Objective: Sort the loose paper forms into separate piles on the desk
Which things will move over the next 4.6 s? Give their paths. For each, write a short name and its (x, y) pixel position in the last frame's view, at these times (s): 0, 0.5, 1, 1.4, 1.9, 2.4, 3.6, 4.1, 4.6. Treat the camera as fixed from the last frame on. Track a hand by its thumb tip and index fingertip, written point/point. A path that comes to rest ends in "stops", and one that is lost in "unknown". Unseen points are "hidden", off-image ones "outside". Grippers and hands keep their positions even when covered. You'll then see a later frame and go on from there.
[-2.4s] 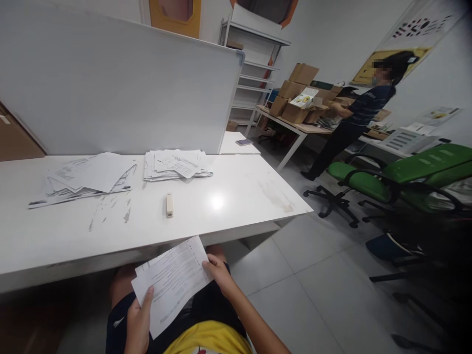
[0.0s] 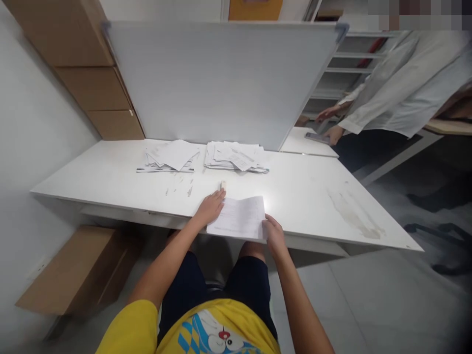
printed paper forms: (237, 217) (264, 182) (247, 164) (238, 155) stops
white paper sheets: (176, 154) (176, 154) (176, 154) (176, 154) (176, 154) (179, 152) (192, 160) (197, 166) (231, 239)
small cream stapler: (222, 189) (220, 190) (220, 190) (220, 192) (217, 201) (219, 190) stops
left hand: (222, 204)/(225, 192) (225, 206)/(226, 192) (225, 208)/(226, 194) (225, 211)/(226, 195) (222, 210)/(221, 192) (186, 165)/(178, 157) (185, 174)/(185, 165) (188, 175)/(185, 180) (187, 228)/(196, 228)
right hand: (262, 220)/(259, 216) (294, 188)/(293, 178) unknown

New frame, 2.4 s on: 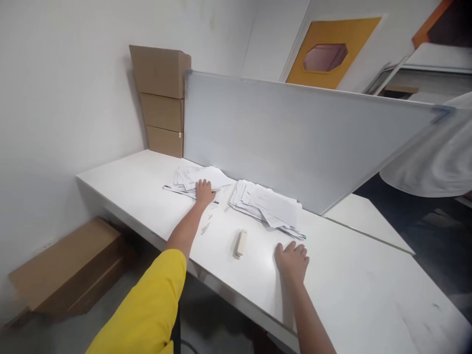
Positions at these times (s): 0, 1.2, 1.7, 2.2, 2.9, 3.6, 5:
white paper sheets: (211, 178) (221, 190) (226, 202) (244, 338) (259, 272) (245, 282) (261, 285)
left hand: (213, 191)/(208, 181) (209, 201)/(212, 191) (212, 206)/(207, 209) (192, 275)/(201, 276) (223, 243)/(208, 247) (221, 251)/(216, 250) (221, 246)/(226, 240)
right hand: (280, 244)/(294, 242) (282, 244)/(293, 242) (283, 243)/(291, 243) outside/(255, 322) (292, 299)/(295, 292) (267, 298)/(267, 290) (294, 303)/(290, 296)

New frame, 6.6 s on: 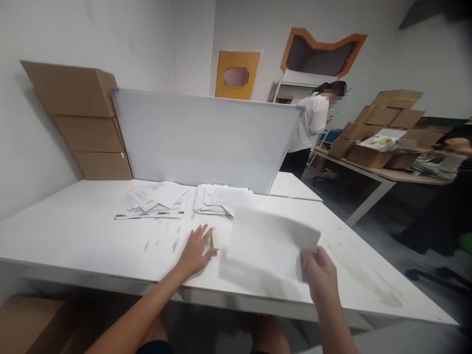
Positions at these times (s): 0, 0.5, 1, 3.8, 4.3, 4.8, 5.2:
white paper sheets: (269, 249) (230, 200) (232, 204) stops
white paper sheets: (167, 194) (167, 194) (167, 194) outside outside outside outside
left hand: (212, 246)/(212, 228) (217, 249)/(209, 231) (213, 245)/(210, 235) outside (203, 318)/(199, 344) outside outside
right hand: (297, 249)/(296, 248) (248, 203)/(250, 198) (249, 225)/(248, 220) unknown

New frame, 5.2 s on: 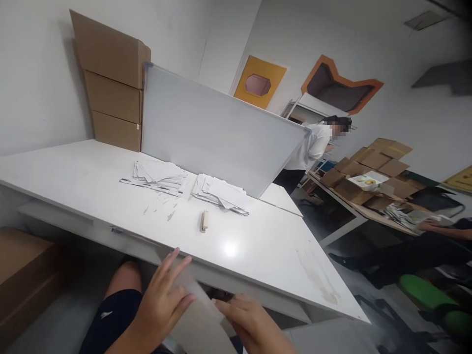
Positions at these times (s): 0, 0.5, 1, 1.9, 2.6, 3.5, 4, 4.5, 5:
white paper sheets: (198, 317) (204, 320) (213, 311) (235, 238) (225, 252) (227, 247) (241, 192) (231, 192) (231, 192)
left hand: (189, 290)/(181, 304) (174, 282)/(163, 302) (185, 288)/(187, 282) (212, 233)/(211, 229) (206, 235)/(211, 219) (205, 234)/(213, 223) (208, 236)/(210, 218) (207, 238)/(207, 222) (202, 238)/(204, 231)
right hand: (226, 320)/(205, 307) (246, 325)/(227, 309) (242, 306)/(232, 309) (248, 253)/(247, 251) (247, 270)/(246, 268) (250, 266)/(250, 263) (254, 211)/(256, 208) (239, 212)/(246, 209) (233, 221)/(247, 221)

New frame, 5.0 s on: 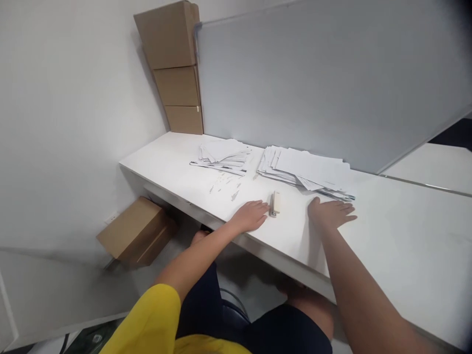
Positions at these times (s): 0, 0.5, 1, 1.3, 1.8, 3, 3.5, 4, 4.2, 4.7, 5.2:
white paper sheets: (223, 149) (232, 140) (236, 146) (235, 146) (238, 146) (296, 246) (279, 301) (279, 291) (293, 257) (299, 230) (295, 246)
left hand: (268, 216)/(271, 207) (226, 156)/(220, 147) (221, 161)/(225, 153) (224, 161)/(224, 152) (226, 162)/(226, 154) (252, 258)/(245, 271) (245, 262)/(237, 269) unknown
right hand: (317, 197)/(343, 198) (316, 193)/(342, 195) (317, 193)/(341, 195) (316, 193)/(340, 194) (316, 192)/(341, 195) (328, 192)/(322, 190) (319, 335)/(304, 303) (315, 300)/(297, 297) (320, 261)/(308, 256) (327, 226)/(328, 220) (329, 247)/(322, 244)

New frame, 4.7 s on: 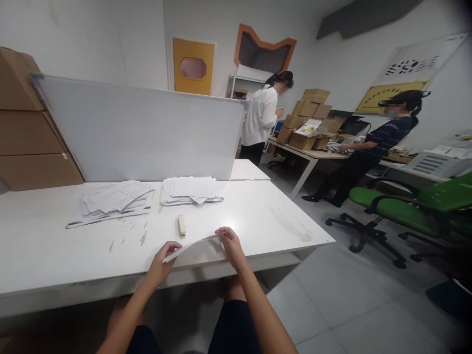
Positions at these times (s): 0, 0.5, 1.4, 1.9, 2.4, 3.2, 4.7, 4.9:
white paper sheets: (197, 250) (199, 266) (210, 252) (210, 258) (205, 222) (200, 181) (200, 194) (200, 194)
left hand: (179, 252)/(178, 247) (168, 273)/(170, 269) (185, 252)/(187, 237) (177, 252)/(187, 237) (179, 242)/(176, 227) (178, 239)/(176, 229) (162, 232)/(164, 219) (140, 213)/(138, 204)
right hand: (219, 233)/(219, 229) (225, 248)/(223, 249) (231, 244)/(229, 239) (231, 248)/(230, 243) unknown

